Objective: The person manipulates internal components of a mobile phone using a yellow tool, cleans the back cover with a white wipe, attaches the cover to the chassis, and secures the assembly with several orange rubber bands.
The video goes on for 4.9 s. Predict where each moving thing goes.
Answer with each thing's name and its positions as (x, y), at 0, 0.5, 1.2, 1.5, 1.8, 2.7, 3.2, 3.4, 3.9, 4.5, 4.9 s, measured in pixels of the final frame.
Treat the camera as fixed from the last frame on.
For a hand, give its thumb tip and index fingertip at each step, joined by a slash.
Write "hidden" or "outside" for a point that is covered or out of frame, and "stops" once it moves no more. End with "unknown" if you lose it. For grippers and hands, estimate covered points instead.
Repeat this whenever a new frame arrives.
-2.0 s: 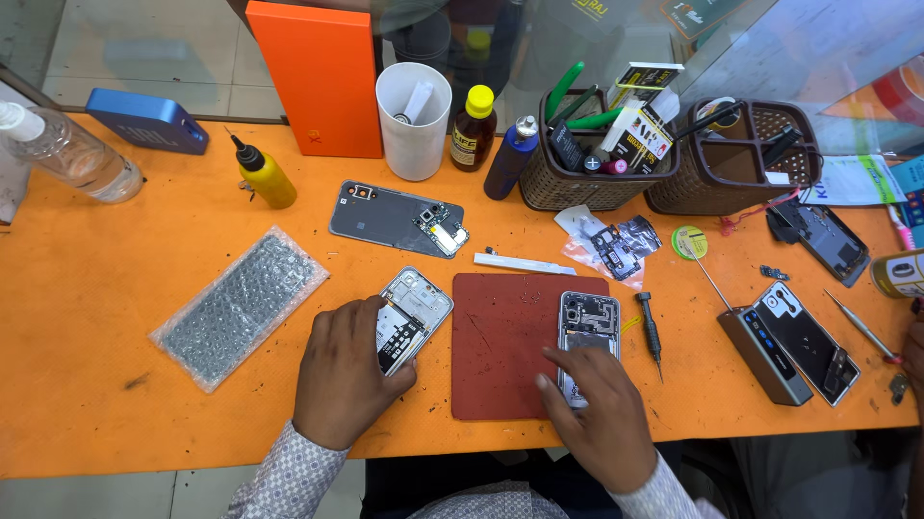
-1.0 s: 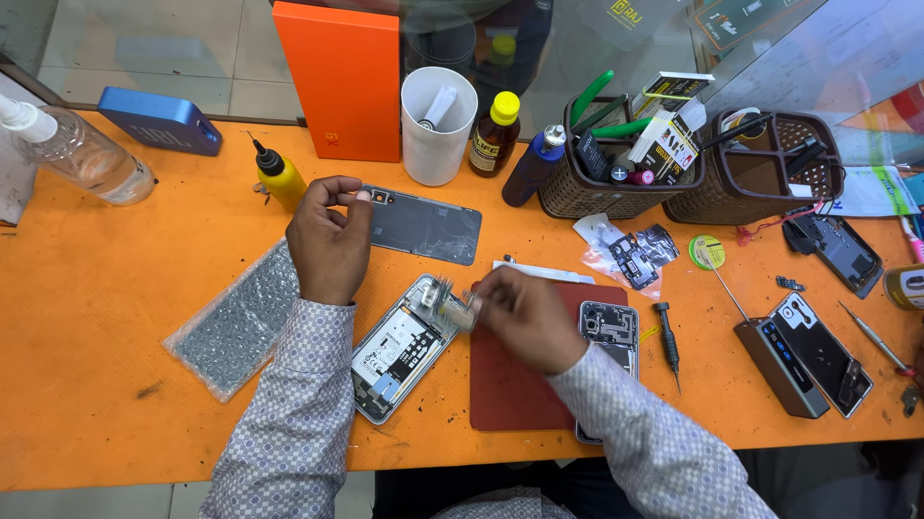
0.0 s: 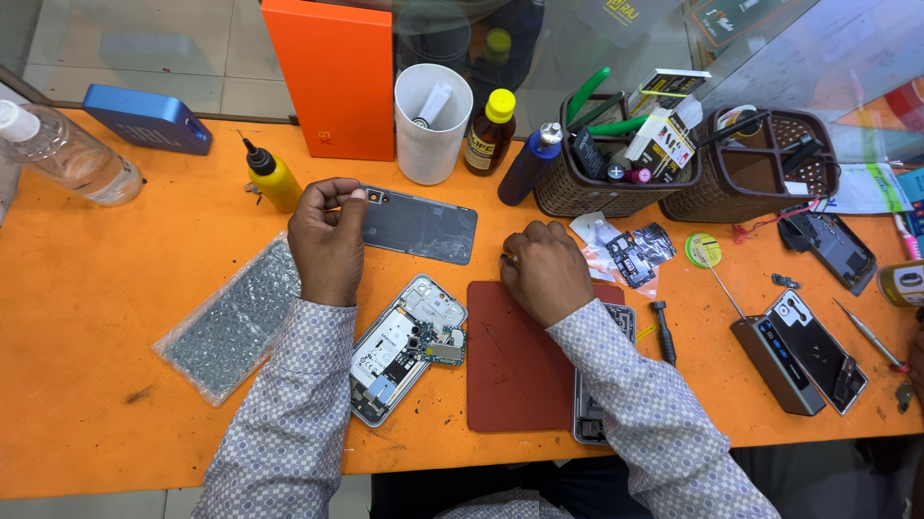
iridescent phone back cover: (414, 226) (416, 227) (422, 217) (416, 242) (423, 262) (439, 272) (481, 259) (454, 279) (436, 269) stops
phone chassis with dark internals: (596, 392) (596, 392) (596, 392) (596, 392) (596, 392) (596, 392) (596, 392) (596, 392) (596, 392) (623, 377) (599, 386)
tiny black camera module: (508, 258) (459, 292) hidden hidden hidden hidden hidden hidden hidden hidden hidden
left hand: (361, 193)/(356, 188) (359, 192)/(354, 187) (314, 186)/(309, 189) (404, 230)/(455, 202) (431, 258)/(474, 239) (438, 262)/(486, 247) (469, 267)/(483, 245) (465, 275)/(508, 254) (438, 256)/(483, 240) stops
right hand: (508, 263)/(515, 252) (469, 271)/(470, 252) (477, 244)/(477, 237) (486, 290)/(473, 283) (497, 292)/(473, 305) (493, 344)/(509, 313) (536, 325)/(526, 305) (506, 339)/(492, 327) (617, 398)/(659, 370) (614, 438)/(676, 351) (622, 454)/(624, 366)

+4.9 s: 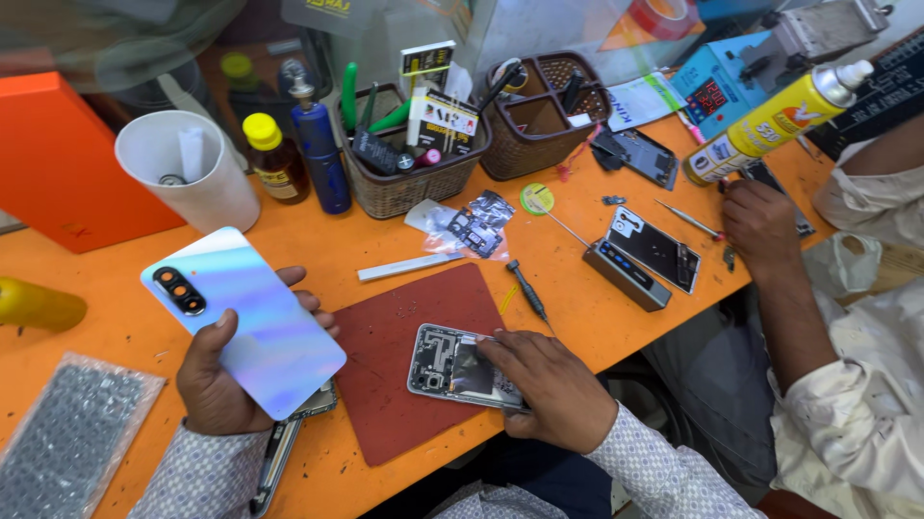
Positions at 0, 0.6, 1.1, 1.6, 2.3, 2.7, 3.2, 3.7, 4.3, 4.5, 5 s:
iridescent phone back cover: (245, 321) (247, 320) (244, 323) (248, 323) (241, 324) (254, 326) (257, 325) (257, 323) (254, 328) (256, 331) (266, 338)
yellow and blue glue tube: hidden hidden hidden hidden (625, 19) (583, 314) (563, 316) (529, 313) (527, 326) (502, 339) (478, 348)
left hand: (225, 313)/(292, 274) (227, 313)/(292, 272) (221, 313)/(291, 270) (228, 314)/(295, 271) (221, 314)/(292, 270) (236, 319)/(301, 277) (238, 318)/(302, 274) (241, 315)/(304, 275) (239, 319)/(304, 280) (244, 323)/(309, 284) (255, 332)/(324, 291)
right hand: (514, 419)/(484, 339) (559, 398)/(544, 396) (540, 396)/(543, 389) (481, 218)/(479, 198) (678, 12)/(686, 6) (595, 305)/(586, 273) (555, 371)/(552, 301) (552, 330)/(534, 322) (538, 333)/(527, 307) (508, 348)/(500, 324) (483, 354)/(478, 330)

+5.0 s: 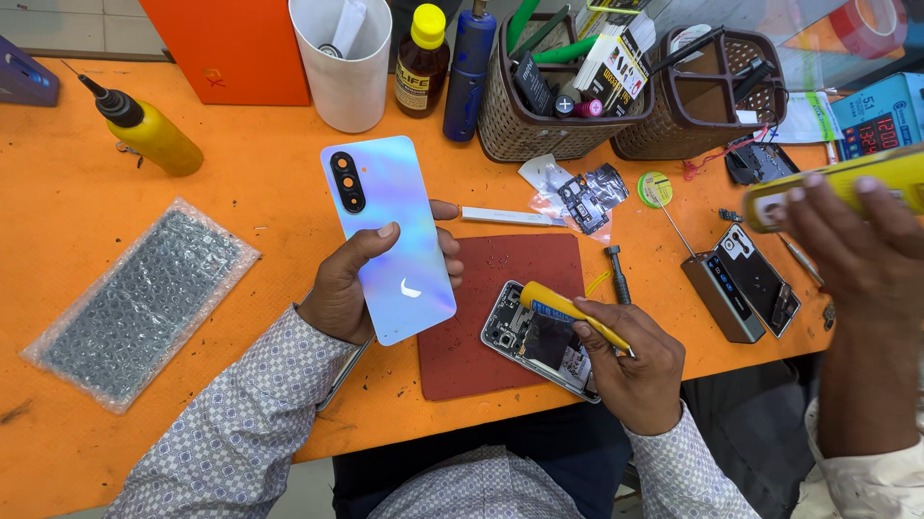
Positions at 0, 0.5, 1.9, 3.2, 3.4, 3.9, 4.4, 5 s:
iridescent phone back cover: (388, 238) (391, 240) (456, 296) (441, 270) (433, 267) (444, 281) stops
yellow and blue glue tube: (573, 316) (575, 312) (678, 375) (714, 389) (652, 347) (567, 330) (553, 336) (542, 372)
left hand: (389, 227)/(447, 210) (392, 229)/(446, 212) (466, 264)/(509, 292) (441, 237)/(492, 264) (431, 232)/(483, 255) (451, 244)/(491, 283) stops
right hand: (576, 324)/(580, 299) (582, 321)/(583, 299) (683, 382)/(690, 360) (730, 404)/(705, 386) (665, 358)/(668, 339) (571, 335)/(581, 315) (558, 343)/(568, 325) (545, 378)/(553, 357)

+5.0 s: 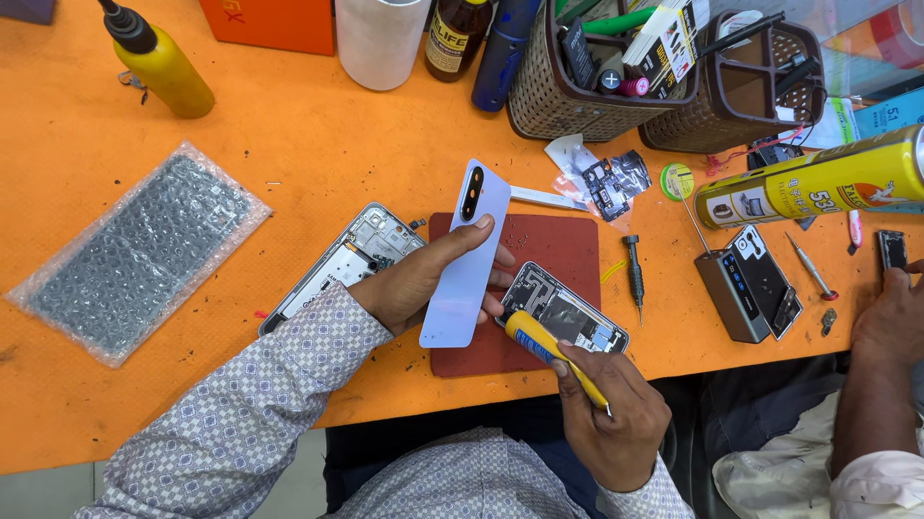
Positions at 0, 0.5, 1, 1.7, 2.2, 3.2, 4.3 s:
iridescent phone back cover: (466, 255) (467, 254) (468, 253) (468, 254) (466, 254) (465, 237) (588, 277)
yellow and blue glue tube: (554, 356) (580, 371) (622, 392) (661, 413) (668, 420) (834, 126) (751, 90)
left hand: (480, 219)/(510, 265) (486, 225)/(511, 265) (487, 226)/(511, 268) (487, 226)/(511, 267) (486, 227)/(511, 267) (456, 188)/(518, 235) (491, 263)/(501, 229)
right hand: (557, 362)/(568, 341) (582, 377)/(588, 352) (623, 398)/(627, 376) (665, 426)/(665, 398) (669, 429)/(670, 401) (820, 141)/(840, 133) (578, 353)/(603, 280)

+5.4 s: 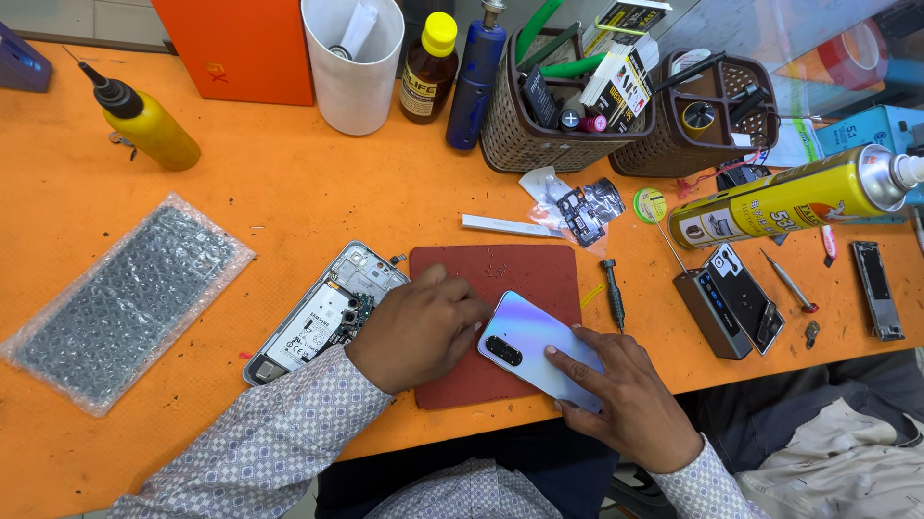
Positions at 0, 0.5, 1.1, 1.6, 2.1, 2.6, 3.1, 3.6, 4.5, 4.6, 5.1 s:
iridescent phone back cover: (546, 350) (542, 348) (537, 346) (539, 344) (551, 364) (488, 321) (500, 327) (497, 327) (499, 340) stops
phone chassis with dark internals: (546, 356) (546, 356) (546, 356) (540, 346) (554, 367) (496, 326) (505, 334) (515, 333) (509, 346) stops
white wipe: (541, 185) (541, 185) (541, 185) (541, 185) (541, 185) (543, 178) (563, 181) (772, 294) outside outside outside
left hand: (473, 333)/(480, 318) (480, 347)/(490, 317) (477, 372)/(493, 307) (489, 364)/(492, 308) (501, 357)/(496, 300) (490, 313)/(493, 327) (500, 313)/(501, 324) (506, 315)/(505, 331) (505, 333)/(497, 344) stops
right hand: (560, 410)/(544, 350) (564, 409)/(543, 348) (567, 405)/(541, 346) (568, 406)/(566, 325) (569, 384)/(565, 369) (546, 208)/(551, 205) (581, 166)/(578, 175) (772, 289)/(772, 267) (650, 149)/(553, 157) (642, 141)/(532, 158) (537, 83)/(435, 99)

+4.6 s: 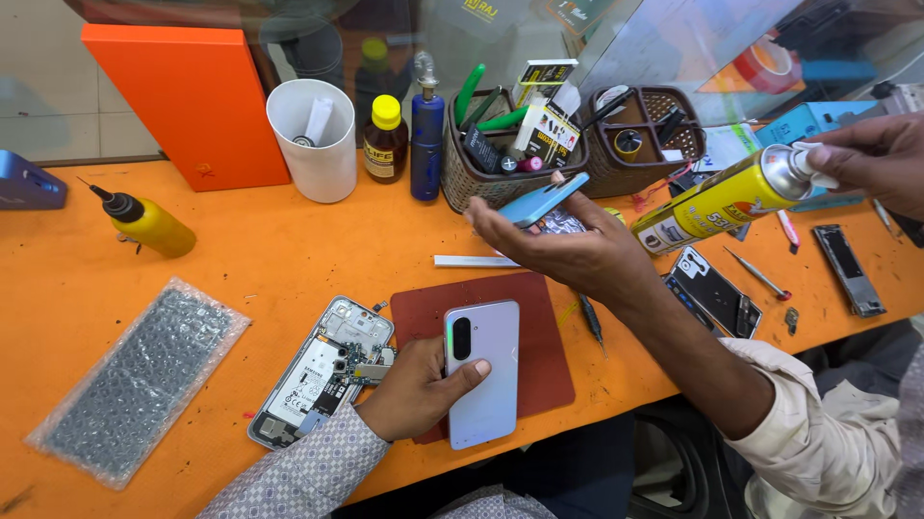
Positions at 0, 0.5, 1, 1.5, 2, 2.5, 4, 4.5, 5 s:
iridescent phone back cover: (482, 373) (484, 377) (487, 379) (488, 387) (490, 393) (477, 362) (460, 378) (479, 363) (444, 340)
phone chassis with dark internals: (482, 376) (485, 380) (488, 382) (488, 388) (489, 393) (476, 363) (461, 378) (479, 364) (444, 341)
white wipe: (814, 163) (820, 165) (827, 153) (523, 330) (507, 351) (513, 348) (463, 358) (524, 330) (483, 358)
left hand: (487, 365)/(481, 375) (490, 367)/(483, 380) (493, 370)/(486, 377) (496, 388)/(481, 396) (495, 397)/(473, 404) (479, 359)/(479, 367) (489, 393)/(480, 386) (485, 376)/(478, 374) (447, 325)/(451, 332)
right hand: (571, 177)/(480, 204) (469, 144)/(386, 170) (463, 121)/(380, 125) (518, 185)/(466, 170) (517, 361)/(509, 334) (510, 352)/(505, 345) (484, 374)/(470, 347) (523, 343)/(524, 319) (487, 366)/(478, 362)

